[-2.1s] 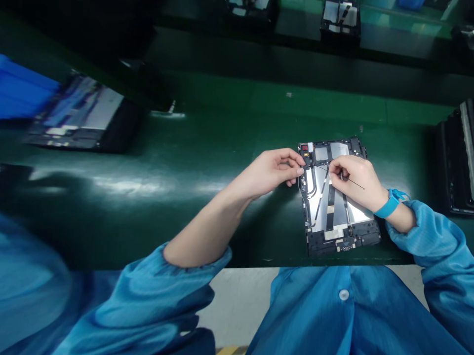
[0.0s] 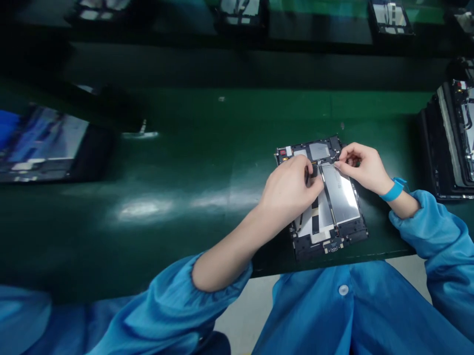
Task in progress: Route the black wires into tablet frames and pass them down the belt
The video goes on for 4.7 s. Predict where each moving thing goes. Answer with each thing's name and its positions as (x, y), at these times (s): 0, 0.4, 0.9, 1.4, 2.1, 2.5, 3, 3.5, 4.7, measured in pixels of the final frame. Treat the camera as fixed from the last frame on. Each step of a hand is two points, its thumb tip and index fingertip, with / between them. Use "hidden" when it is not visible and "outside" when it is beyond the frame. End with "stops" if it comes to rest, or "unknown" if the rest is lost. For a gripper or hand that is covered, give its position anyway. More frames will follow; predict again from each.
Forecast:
left hand: (315, 177)/(312, 176) (327, 161)/(328, 166) (329, 160)/(331, 164) (329, 159)/(331, 164) (335, 157)/(337, 159) (331, 152)/(328, 156) (331, 152)/(328, 157) (321, 149)/(322, 143) (284, 183)/(287, 187)
right hand: (336, 164)/(340, 163) (340, 161)/(346, 158) (342, 160)/(349, 158) (344, 160)/(354, 155) (336, 153)/(356, 149) (335, 157)/(339, 150) (336, 160)/(339, 150) (337, 158)/(340, 150) (294, 192)/(286, 193)

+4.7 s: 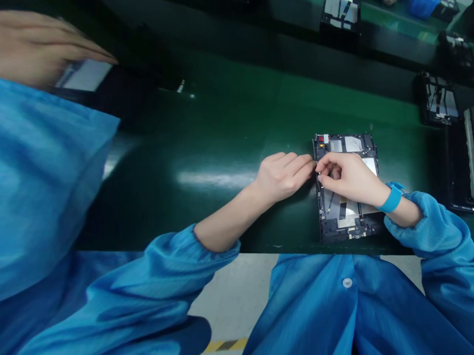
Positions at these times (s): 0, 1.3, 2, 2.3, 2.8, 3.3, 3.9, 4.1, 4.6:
open tablet frame with black wires: (347, 187) (351, 185) (351, 185) (351, 185) (351, 185) (351, 185) (351, 185) (349, 187) (341, 175)
left hand: (311, 169)/(310, 173) (323, 204)/(311, 187) (319, 191)/(303, 185) (319, 190)/(305, 184) (315, 180)/(305, 172) (315, 178)/(305, 164) (325, 158)/(307, 154) (324, 155)/(308, 154) (327, 160)/(313, 131)
right hand: (323, 178)/(317, 177) (321, 182)/(318, 189) (315, 171)/(311, 177) (316, 169)/(311, 175) (318, 157)/(314, 162) (321, 153)/(316, 153) (326, 152)/(320, 149) (343, 150)/(337, 144) (358, 177)/(372, 141)

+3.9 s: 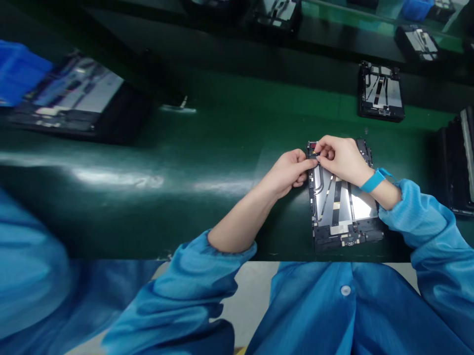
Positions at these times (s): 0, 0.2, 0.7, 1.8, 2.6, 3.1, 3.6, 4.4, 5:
open tablet frame with black wires: (344, 194) (343, 193) (332, 182) (350, 79) hidden hidden hidden hidden hidden
left hand: (321, 165)/(302, 161) (319, 161)/(303, 161) (321, 166)/(307, 139) (311, 172)/(315, 165) (304, 161)/(306, 162) (313, 157)/(312, 163) (305, 165)/(302, 160) (318, 173)/(313, 164) (317, 163)/(319, 165)
right hand: (321, 158)/(314, 156) (337, 156)/(330, 151) (351, 184)/(365, 146) (358, 94)/(365, 97) (370, 213)/(378, 193) (331, 137)/(336, 144) (347, 164)/(341, 164) (344, 175)/(339, 176) (347, 175)/(341, 175)

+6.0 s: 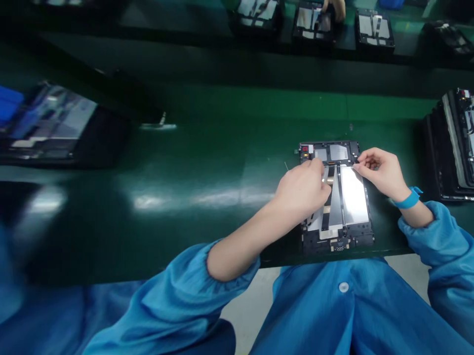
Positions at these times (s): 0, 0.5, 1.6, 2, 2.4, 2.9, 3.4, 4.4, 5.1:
left hand: (317, 182)/(321, 176) (345, 162)/(345, 165) (345, 162)/(347, 167) (353, 161)/(354, 164) (347, 155)/(346, 160) (347, 155)/(346, 160) (348, 155)/(346, 160) (283, 204)/(282, 186) (309, 216)/(298, 196)
right hand: (354, 167)/(356, 164) (356, 165)/(362, 161) (358, 163)/(368, 161) (359, 156)/(371, 152) (351, 162)/(357, 152) (349, 163)/(356, 153) (352, 163)/(357, 152) (307, 208)/(302, 214) (306, 186)/(304, 192)

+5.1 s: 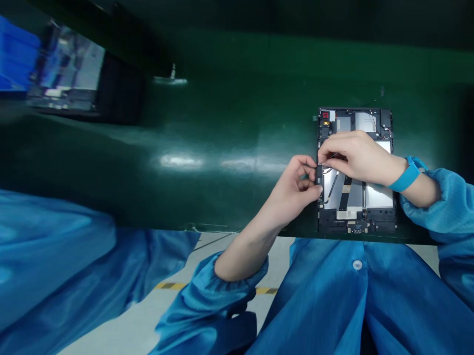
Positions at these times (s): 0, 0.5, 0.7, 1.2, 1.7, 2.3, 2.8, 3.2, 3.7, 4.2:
open tablet frame with black wires: (355, 171) (356, 172) (356, 172) (356, 172) (356, 172) (356, 172) (356, 172) (356, 172) (356, 173) (347, 159)
left hand: (325, 192)/(315, 169) (325, 177)/(305, 168) (324, 174)/(303, 170) (321, 169)/(306, 159) (322, 161)/(310, 151) (319, 156)/(308, 144) (323, 145)/(307, 134) (332, 140)/(309, 134) (327, 135)/(312, 135) unknown
right hand: (325, 159)/(321, 166) (325, 153)/(316, 162) (323, 152)/(314, 159) (326, 140)/(315, 147) (327, 142)/(315, 142) (330, 128)/(322, 123) (334, 132)/(325, 127) (335, 131)/(325, 125) (383, 136)/(385, 119) (363, 167)/(395, 101)

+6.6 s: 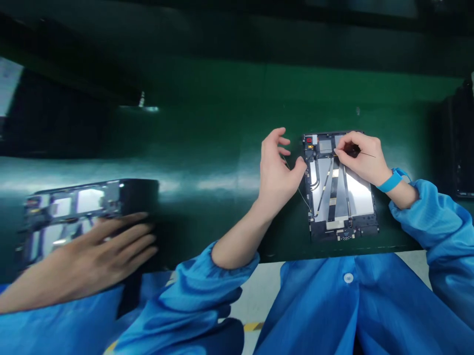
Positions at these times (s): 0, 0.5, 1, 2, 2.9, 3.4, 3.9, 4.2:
left hand: (301, 162)/(287, 132) (309, 160)/(306, 152) (312, 167)/(305, 155) (312, 166)/(303, 159) (309, 159)/(307, 162) (306, 156)/(307, 159) (312, 156)/(315, 160) (329, 174)/(326, 165)
right hand: (340, 151)/(338, 154) (340, 152)/(336, 154) (341, 159)/(334, 160) (339, 160)/(331, 165) (344, 168)/(341, 172) (345, 170)/(343, 172) (364, 150)/(365, 150) (366, 150)/(363, 151)

